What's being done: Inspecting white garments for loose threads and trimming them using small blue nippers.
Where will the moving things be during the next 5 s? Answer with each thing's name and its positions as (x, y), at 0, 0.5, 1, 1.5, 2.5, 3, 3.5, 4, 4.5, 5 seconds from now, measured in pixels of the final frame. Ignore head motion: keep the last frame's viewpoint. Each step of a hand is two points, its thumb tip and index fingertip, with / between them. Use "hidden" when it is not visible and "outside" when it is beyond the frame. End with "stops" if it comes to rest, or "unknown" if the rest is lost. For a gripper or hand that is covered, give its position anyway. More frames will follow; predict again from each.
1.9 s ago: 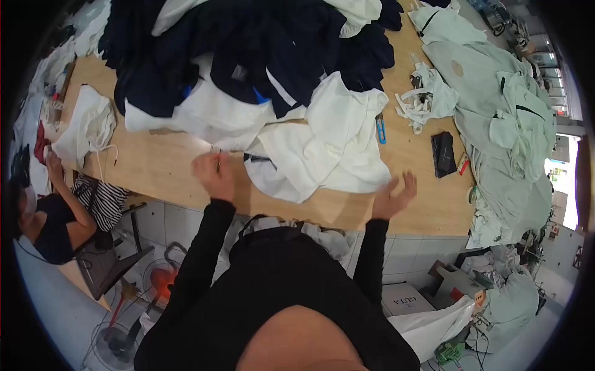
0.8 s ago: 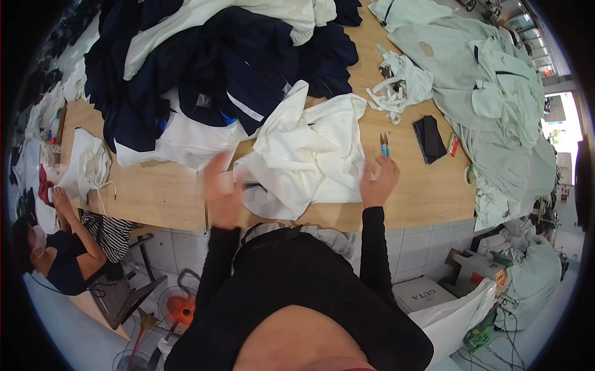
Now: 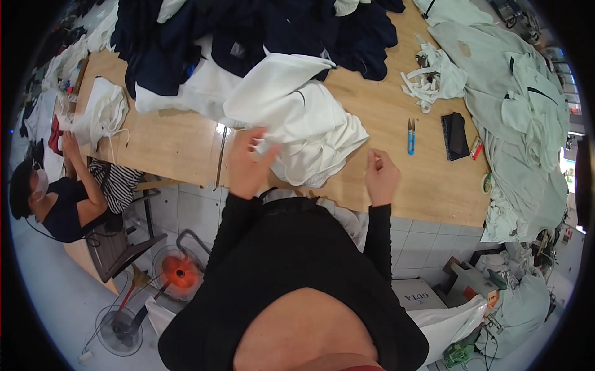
white shorts with navy trim: (297, 116) (310, 127) (319, 146) (331, 148) (331, 140) (331, 141) (331, 139) (327, 144) (323, 141) (324, 138)
left hand: (274, 148)/(263, 132) (277, 151)/(271, 134) (219, 116)/(223, 102) (254, 123)/(259, 107) (331, 176)/(343, 155) (332, 175)/(346, 152) (325, 180)/(342, 164) (310, 161)/(324, 137) (294, 130)/(289, 117) (329, 163)/(333, 149)
right hand: (368, 159)/(371, 155) (368, 134)/(355, 126) (449, 157)/(443, 139) (439, 154)/(433, 141) (372, 155)/(378, 151) (411, 166)/(416, 158) (378, 149)/(378, 151) (379, 166)/(380, 157) (364, 155)/(362, 155) (385, 152)/(384, 146)

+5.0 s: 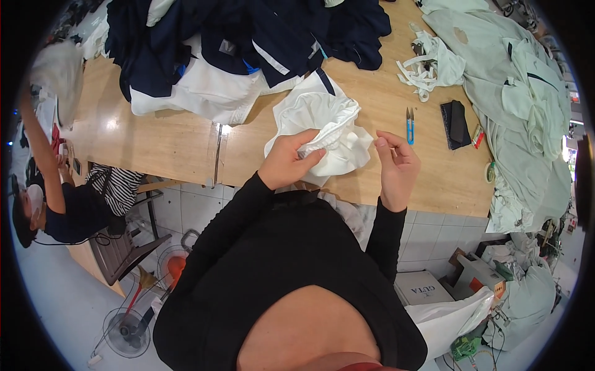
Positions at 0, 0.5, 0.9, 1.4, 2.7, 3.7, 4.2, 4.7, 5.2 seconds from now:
white shorts with navy trim: (321, 128) (311, 113) (315, 123) (324, 125) (321, 122) (319, 118) (324, 120) (336, 116) (338, 107)
left hand: (324, 152)/(328, 138) (313, 155)/(321, 138) (312, 149)/(324, 133) (311, 134)/(298, 129) (302, 139)/(296, 131) (304, 133)/(296, 125) (309, 108)/(308, 112) (325, 117)/(324, 102) (268, 96)/(253, 87)
right hand: (382, 138)/(381, 132) (332, 133)/(336, 129) (363, 135)/(362, 141) (380, 119)/(373, 131) (369, 122)/(369, 130) (371, 121)/(369, 125) (384, 119)/(389, 111) (371, 124)/(369, 117) (436, 118)/(440, 98)

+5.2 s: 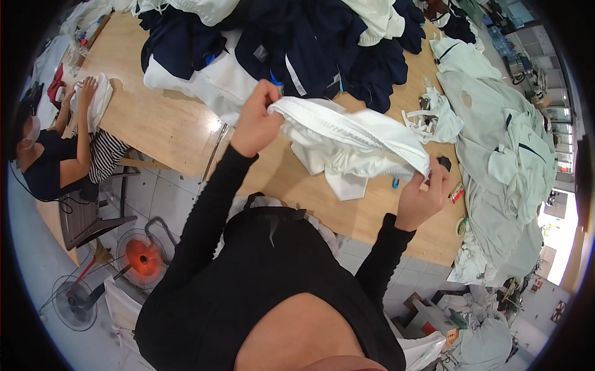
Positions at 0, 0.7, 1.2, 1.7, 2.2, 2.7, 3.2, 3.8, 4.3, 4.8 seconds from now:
white shorts with navy trim: (346, 144) (334, 137) (347, 144) (361, 176) (341, 167) (331, 166) (312, 152) (323, 155) (293, 139) (291, 151)
left hand: (285, 115)/(275, 103) (249, 95)/(234, 82) (332, 173)/(334, 139) (326, 160)/(325, 147) (280, 138)/(277, 139) (272, 128)/(270, 135) (263, 125)/(264, 112) (330, 159)/(345, 138) (252, 91)/(249, 61) unknown
right hand: (427, 173)/(435, 157) (445, 160)/(458, 149) (320, 164)/(335, 145) (396, 176)/(415, 140) (416, 163)/(412, 150) (420, 162)/(403, 150) (400, 157)/(396, 152) (372, 194)/(373, 185) (344, 143)/(346, 143) (337, 151)/(341, 148)

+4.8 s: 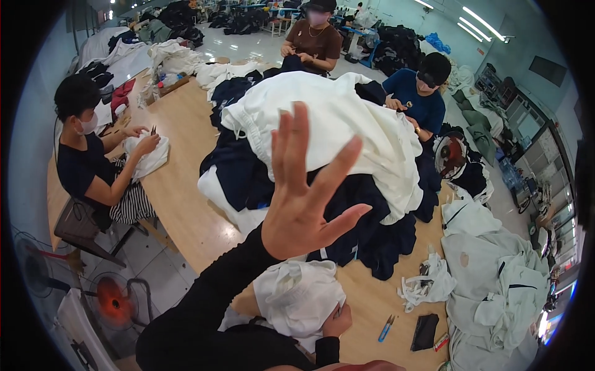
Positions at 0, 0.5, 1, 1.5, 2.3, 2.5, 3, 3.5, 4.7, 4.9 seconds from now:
white shorts with navy trim: (297, 295) (300, 298) (294, 299) (334, 316) (356, 300) (356, 298) (355, 296) (351, 297) stops
left hand: (364, 206)/(360, 141) (349, 179)/(339, 129) (217, 166)/(168, 121) (333, 286)/(339, 280) (310, 329)/(313, 323) (323, 305)/(327, 297) (322, 336)/(326, 320) (305, 332)/(315, 319) (297, 332)/(301, 324) (297, 327)/(297, 321)
right hand: (337, 304)/(341, 302) (336, 306)/(343, 300) (333, 307)/(340, 300) (390, 323)/(394, 316) (370, 351)/(372, 350) (364, 347)/(367, 346) (351, 333)/(357, 327) (354, 345)/(354, 347) (320, 337)/(321, 336) (320, 338)/(322, 339)

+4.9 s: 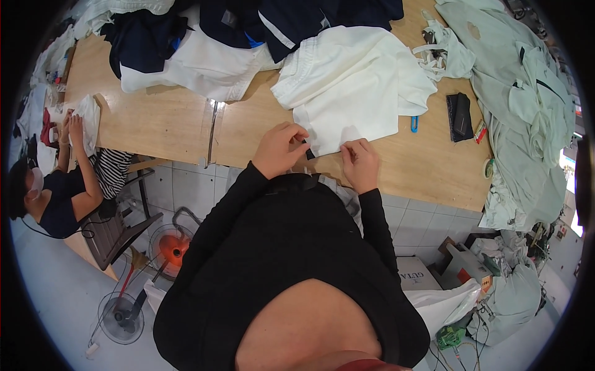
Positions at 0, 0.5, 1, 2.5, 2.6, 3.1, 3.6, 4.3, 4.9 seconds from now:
white shorts with navy trim: (351, 88) (354, 78) (350, 71) (341, 75) (348, 80) (346, 82) (345, 80) (342, 73) (341, 69)
small blue thread nippers: (415, 122) (415, 122) (415, 122) (415, 122) (415, 123) (417, 132) (419, 141) (314, 115) (313, 108)
left hand: (308, 148)/(304, 139) (336, 143)/(330, 123) (304, 106)/(303, 85) (299, 99)/(296, 99) (303, 94)/(300, 97) (293, 88)/(291, 91) (289, 96)/(286, 96) (280, 104)/(279, 109) (290, 106)/(285, 110)
right hand: (344, 149)/(346, 149) (338, 116)/(341, 119) (311, 109)/(317, 110) (364, 97)/(362, 98) (384, 98)/(387, 94) (410, 115)/(418, 112) (418, 142)/(423, 135) (307, 116)/(318, 105) (304, 108)/(314, 96)

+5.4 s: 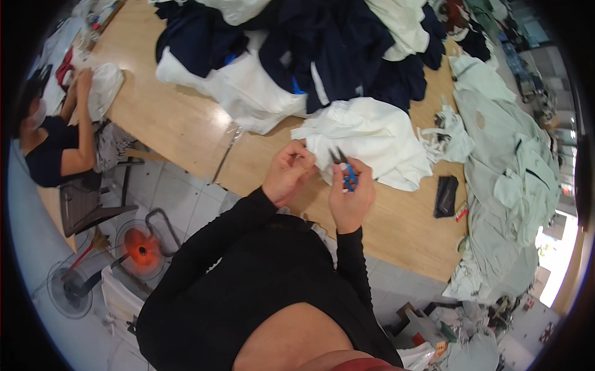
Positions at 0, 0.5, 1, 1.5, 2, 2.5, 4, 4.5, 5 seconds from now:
white shorts with navy trim: (367, 141) (367, 142) (367, 140) (367, 141) (366, 141) (365, 141) (360, 146) (359, 143) (335, 162)
small blue thread nippers: (346, 170) (335, 174) (343, 169) (358, 185) (342, 181) (343, 183) (379, 189) (403, 206) hidden
left hand: (313, 156)/(308, 158) (314, 164)/(308, 165) (318, 162)/(313, 163) (309, 151)/(316, 144) (316, 164)/(316, 149) (313, 162)/(310, 156) (260, 148)/(261, 142) (294, 159)/(288, 151) (227, 116)/(244, 117)
right hand: (337, 166)/(349, 161) (326, 170)/(337, 165) (337, 165)/(347, 161) (331, 172)/(345, 160) (332, 169)/(334, 164) (332, 177)/(343, 169) (370, 182)/(379, 187) (345, 190)/(355, 186) (410, 192)/(401, 184)

